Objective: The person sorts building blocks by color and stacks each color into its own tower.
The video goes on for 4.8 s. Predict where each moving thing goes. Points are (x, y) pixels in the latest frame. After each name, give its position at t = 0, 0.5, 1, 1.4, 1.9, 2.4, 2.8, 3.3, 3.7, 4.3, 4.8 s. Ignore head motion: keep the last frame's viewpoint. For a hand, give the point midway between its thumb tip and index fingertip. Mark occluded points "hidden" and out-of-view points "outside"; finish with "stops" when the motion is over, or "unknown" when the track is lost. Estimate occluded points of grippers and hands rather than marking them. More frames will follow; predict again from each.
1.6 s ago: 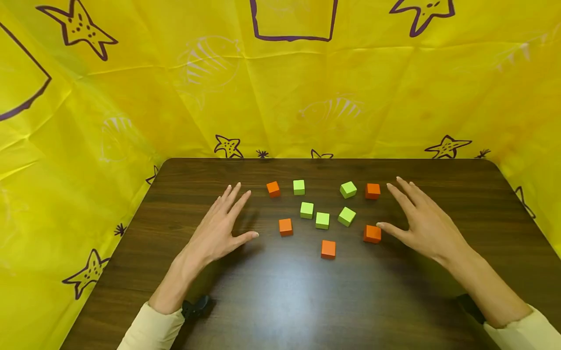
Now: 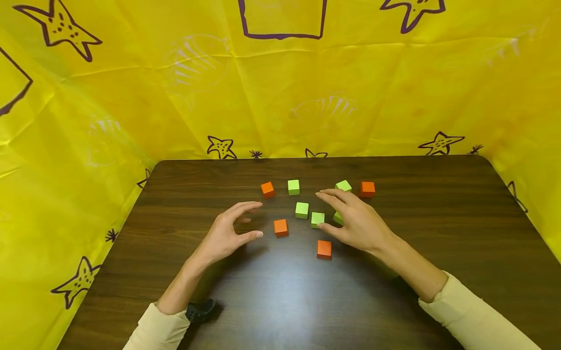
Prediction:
orange cube block: (280, 227) (280, 227) (280, 227) (280, 227) (280, 227) (281, 227) (280, 227) (280, 226) (277, 226) (273, 223) (264, 225)
left hand: (258, 220) (260, 221) (264, 222) (266, 223) (271, 225) (274, 228) (274, 230) (274, 229) (271, 227) (265, 224) (256, 225)
right hand: (316, 211) (305, 213) (294, 221) (290, 223) (286, 223) (285, 223) (282, 228) (282, 229) (280, 227) (275, 224) (265, 226)

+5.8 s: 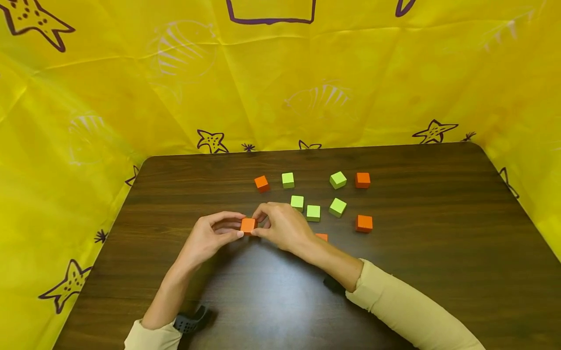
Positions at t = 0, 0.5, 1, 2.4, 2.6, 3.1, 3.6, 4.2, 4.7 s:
right hand: (249, 228) (245, 231) (247, 232) (248, 232) (251, 229) (262, 223) (276, 220) (293, 219) (305, 223)

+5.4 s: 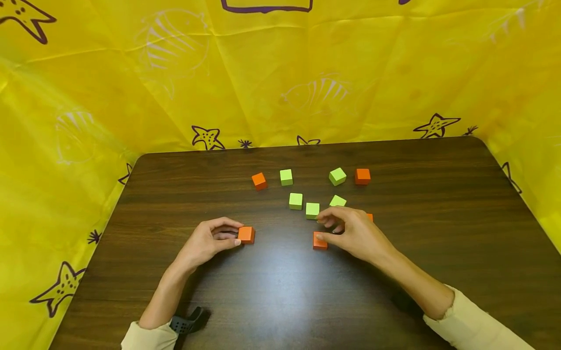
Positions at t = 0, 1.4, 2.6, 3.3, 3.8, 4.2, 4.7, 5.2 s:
orange cube block: (320, 240) (320, 239) (288, 229) (270, 228) (264, 228) (259, 231) stops
right hand: (314, 231) (319, 243) (285, 231) (266, 230) (260, 230) (256, 236) stops

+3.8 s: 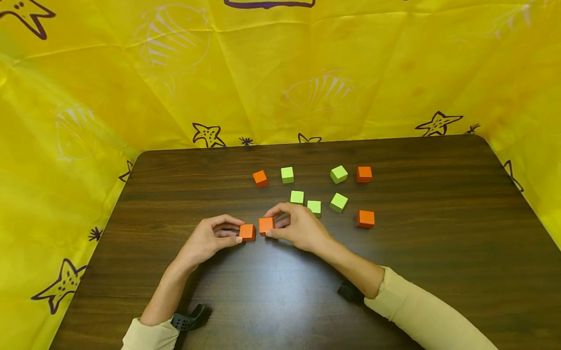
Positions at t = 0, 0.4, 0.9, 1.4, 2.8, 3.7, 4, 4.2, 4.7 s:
right hand: (262, 228) (257, 233) (256, 234) (257, 234) (250, 206) (255, 182) (255, 175) stops

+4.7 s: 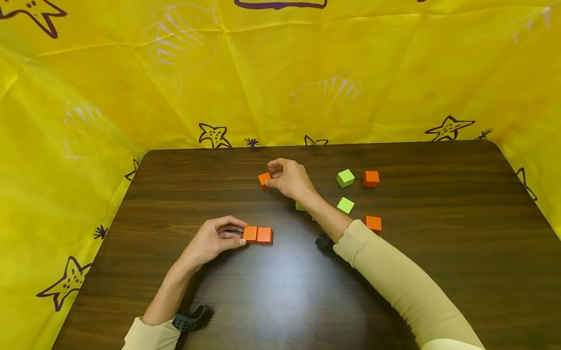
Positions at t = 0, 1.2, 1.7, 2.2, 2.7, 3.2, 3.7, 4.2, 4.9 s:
orange cube block: (265, 180) (263, 183) (260, 185) (258, 186) (259, 186) (257, 189) (256, 193) (254, 200) (251, 211)
right hand: (263, 174) (258, 181) (256, 185) (255, 186) (254, 185) (253, 188) (252, 192) (251, 199) (248, 212)

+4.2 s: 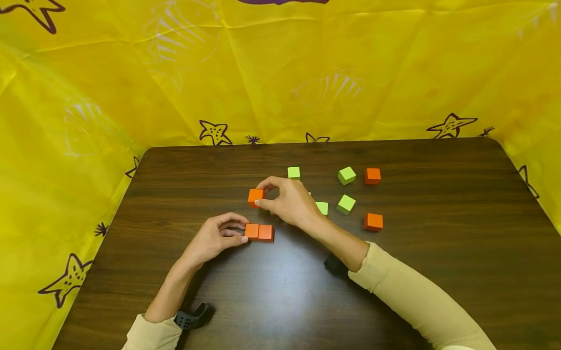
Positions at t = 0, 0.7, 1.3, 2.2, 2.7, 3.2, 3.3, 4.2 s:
orange cube block: (256, 197) (252, 208) (251, 216) (250, 224) stops
right hand: (252, 197) (249, 210) (248, 218) (246, 226) (246, 228) (246, 229) (246, 230) (249, 223)

